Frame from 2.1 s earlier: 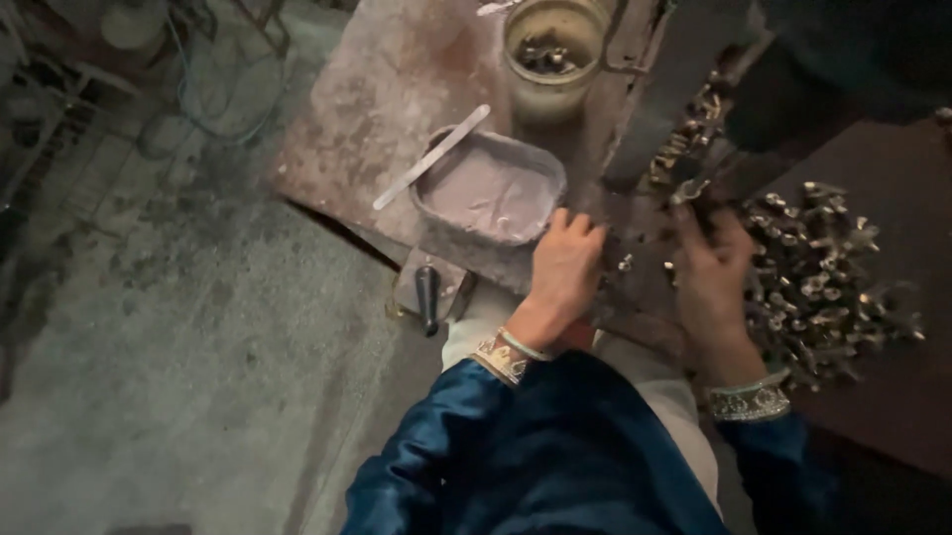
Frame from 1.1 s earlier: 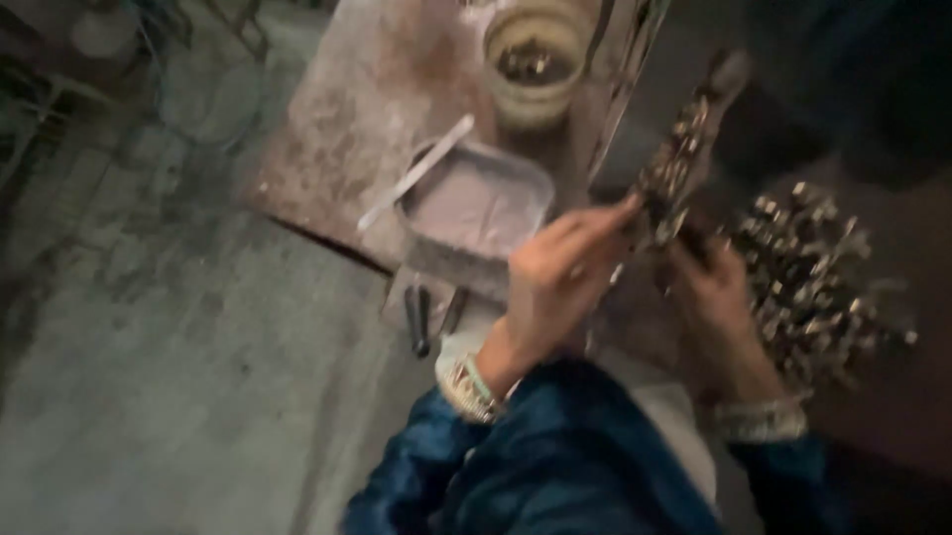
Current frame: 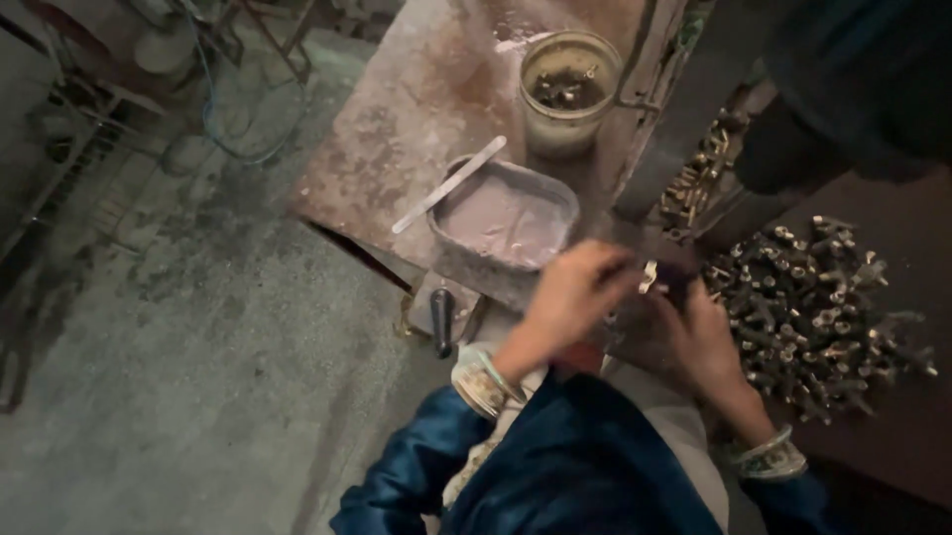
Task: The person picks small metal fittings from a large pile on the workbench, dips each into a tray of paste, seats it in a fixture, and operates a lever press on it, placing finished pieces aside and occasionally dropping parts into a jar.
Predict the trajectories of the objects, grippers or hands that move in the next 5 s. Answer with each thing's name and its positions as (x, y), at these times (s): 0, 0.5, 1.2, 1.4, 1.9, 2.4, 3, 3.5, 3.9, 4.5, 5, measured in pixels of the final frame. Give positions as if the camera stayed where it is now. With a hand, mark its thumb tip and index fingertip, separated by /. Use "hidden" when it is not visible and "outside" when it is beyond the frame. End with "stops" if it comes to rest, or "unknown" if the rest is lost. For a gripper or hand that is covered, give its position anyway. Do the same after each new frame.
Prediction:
press lever handle with shiny metal tip: (657, 278) (710, 238) (689, 246) (690, 229) (710, 220) (716, 232) (726, 240) (707, 230) (706, 230) (696, 239) (697, 229)
small metal fitting: hidden hidden hidden (691, 367) (650, 298) (629, 292) stops
small metal pin: hidden hidden hidden hidden hidden hidden hidden (589, 289) (607, 313) hidden hidden
left hand: (625, 263)/(626, 238) (643, 280)/(650, 256) (683, 346)/(689, 318) (675, 373)/(682, 351) (628, 322)/(650, 279) (666, 338)/(677, 319) (537, 262)/(540, 261) (572, 299)/(573, 287) (600, 326)/(599, 310) (598, 278)/(594, 251) (602, 287)/(593, 250)
right hand: (652, 295)/(661, 272) (693, 251)/(693, 243) (684, 257)/(679, 235) (689, 251)/(674, 236) (697, 247)/(684, 229) (703, 246)/(706, 239) (714, 254)/(720, 252) (702, 245)/(706, 243) (700, 246)/(705, 239) (690, 247)/(693, 258) (693, 247)/(688, 240)

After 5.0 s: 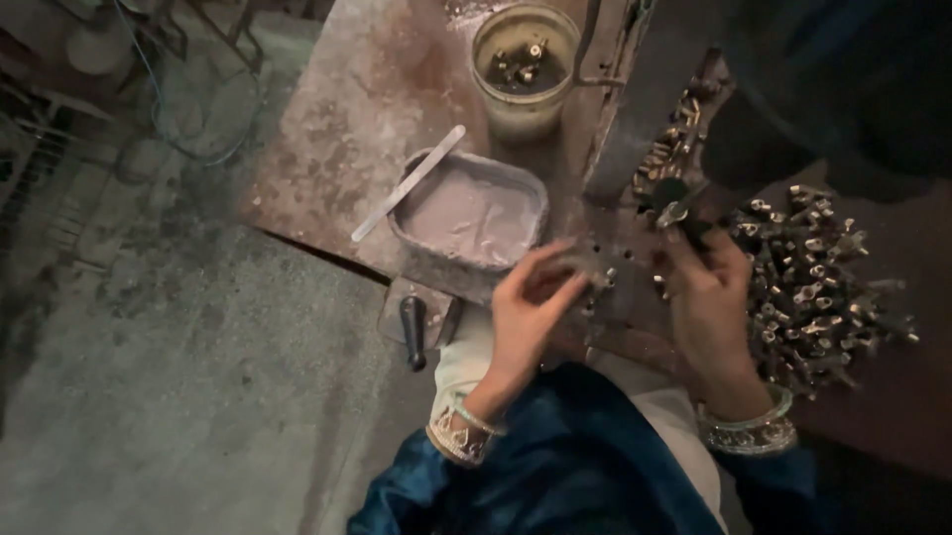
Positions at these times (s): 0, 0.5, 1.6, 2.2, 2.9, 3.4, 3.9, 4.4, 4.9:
press lever handle with shiny metal tip: (678, 217) (639, 269) (689, 230) (652, 242) (677, 211) (676, 216) (675, 228) (705, 229) (696, 224)
small metal fitting: hidden hidden hidden hidden (666, 336) (630, 285) (608, 296) stops
left hand: (583, 286)/(572, 247) (582, 280)/(596, 247) (643, 258)/(637, 214) (679, 278)/(635, 258) (660, 329)/(666, 311) (612, 329)/(644, 299) (656, 330)/(651, 321) (500, 260)/(506, 253) (506, 254)/(514, 241)
right hand: (675, 236)/(669, 229) (641, 289)/(637, 271) (678, 247)/(678, 229) (654, 250)/(660, 241) (673, 235)/(659, 220) (682, 235)/(669, 213) (673, 247)/(662, 232) (703, 250)/(707, 231) (688, 240)/(690, 243)

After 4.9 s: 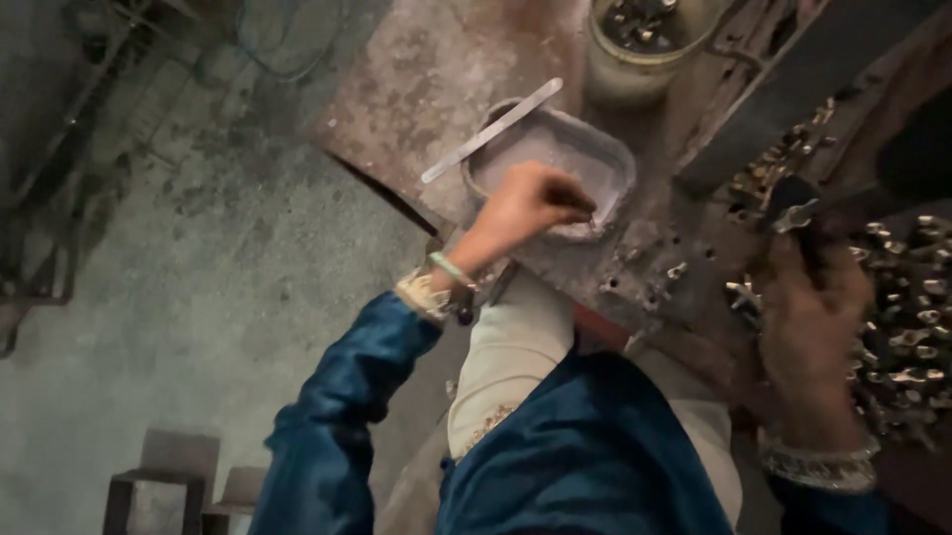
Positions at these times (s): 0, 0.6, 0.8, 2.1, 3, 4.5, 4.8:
press lever handle with shiny metal tip: (797, 223) (792, 224) (781, 233) (741, 236) (712, 277) (748, 226) (752, 234)
small metal pin: (591, 218) (652, 295) hidden hidden hidden hidden hidden
left hand: (574, 217)/(586, 206) (637, 319)/(639, 303) (650, 309)/(651, 292) (700, 263)/(757, 233) (698, 290)/(705, 259) (763, 292)/(738, 264) (710, 366)/(719, 346)
right hand: (782, 239)/(784, 243) (772, 244)/(777, 254) (772, 242)/(773, 253) (753, 254)/(748, 235) (703, 299)/(720, 278) (734, 242)/(742, 218) (751, 255)/(734, 241)

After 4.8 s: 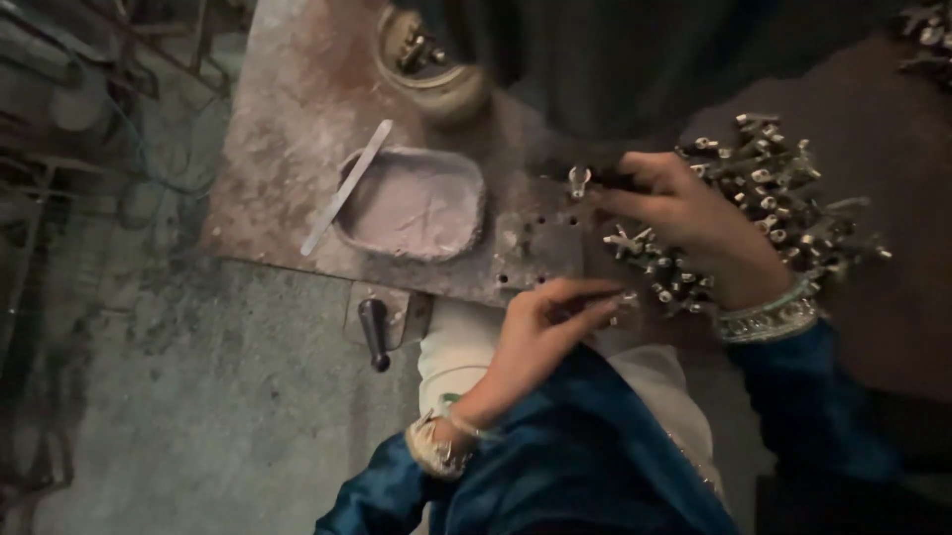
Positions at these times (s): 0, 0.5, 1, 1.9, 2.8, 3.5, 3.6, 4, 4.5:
press lever handle with shiny metal tip: (588, 181) (597, 167) (613, 164) (624, 172) (616, 175) (598, 170) (599, 177) (625, 203) (578, 310)
small metal fitting: (625, 302) (586, 277) (554, 257) stops
left hand: (608, 312)/(613, 289) (561, 288)/(562, 240) (598, 301)/(604, 270) (450, 242)/(450, 230) (523, 281)/(509, 269) (514, 271)/(505, 249) (511, 277)/(502, 249) (521, 257)/(510, 222) (538, 297)/(540, 281)
right hand: (593, 200)/(580, 192) (600, 193)/(582, 171) (604, 191)/(594, 182) (621, 194)/(628, 184) (611, 194)/(616, 190) (593, 193)/(587, 183) (597, 196)/(591, 186) (605, 218)/(601, 198) (593, 307)/(594, 286)

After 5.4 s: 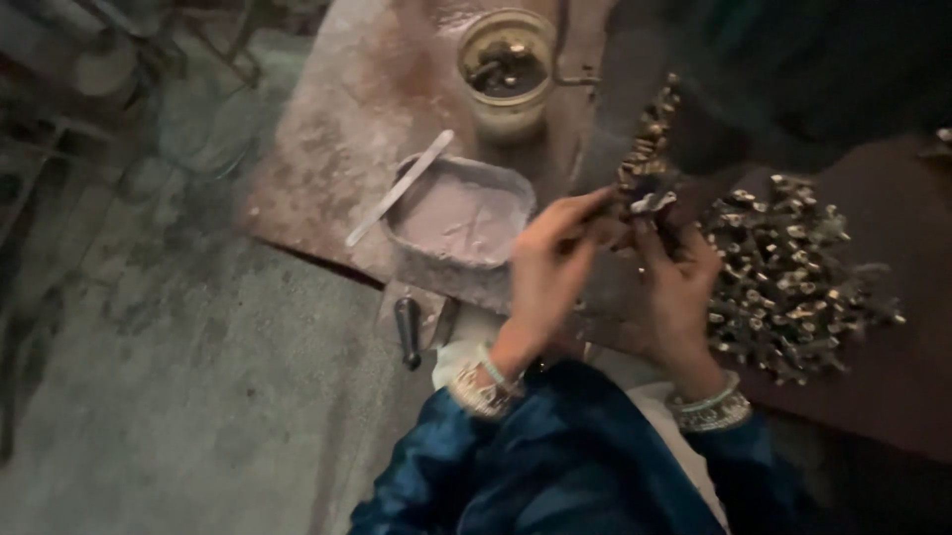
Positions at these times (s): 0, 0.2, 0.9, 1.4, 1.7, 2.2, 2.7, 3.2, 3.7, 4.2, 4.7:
press lever handle with shiny metal tip: (656, 208) (639, 210) (621, 222) (631, 204) (643, 201) (645, 198) (668, 219) (649, 219) (633, 214) (643, 200) (640, 205)
small metal fitting: hidden hidden (607, 352) (594, 327) (585, 311) (567, 278) stops
small metal pin: hidden hidden hidden hidden hidden hidden hidden (488, 253) (551, 304) hidden hidden
left hand: (602, 234)/(608, 201) (624, 321)/(630, 301) (605, 357)/(621, 336) (587, 326)/(613, 299) (573, 302)/(577, 275) (644, 317)/(652, 304) (479, 256)/(484, 251) (482, 252)/(489, 240) (540, 322)/(539, 305) (556, 272)/(549, 251) (538, 289)/(532, 259)
right hand: (640, 224)/(637, 211) (628, 226)/(626, 215) (626, 233)/(612, 222) (630, 228)/(621, 213) (636, 220)/(622, 204) (638, 218)/(631, 201) (661, 239)/(659, 233) (644, 230)/(646, 212) (629, 223)/(629, 226) (635, 216)/(645, 206) (634, 227)/(628, 226)

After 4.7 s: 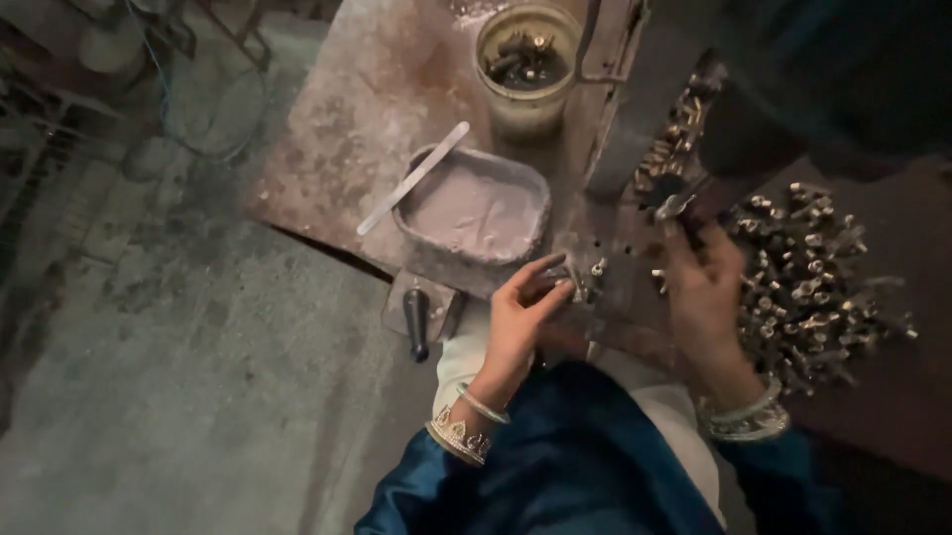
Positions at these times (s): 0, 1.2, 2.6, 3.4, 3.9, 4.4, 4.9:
press lever handle with shiny metal tip: (677, 211) (647, 260) (673, 219) (656, 223) (650, 211) (626, 227) (644, 213)
left hand: (566, 291)/(561, 261) (584, 251)/(604, 228) (638, 255)/(615, 201) (650, 238)/(618, 175) (621, 316)/(631, 282) (693, 314)/(694, 266) (653, 297)/(664, 287)
right hand: (669, 234)/(663, 232) (655, 269)/(653, 251) (675, 232)/(685, 212) (648, 240)/(646, 221) (639, 231)/(638, 220) (614, 247)/(638, 239) (639, 229)/(634, 213)

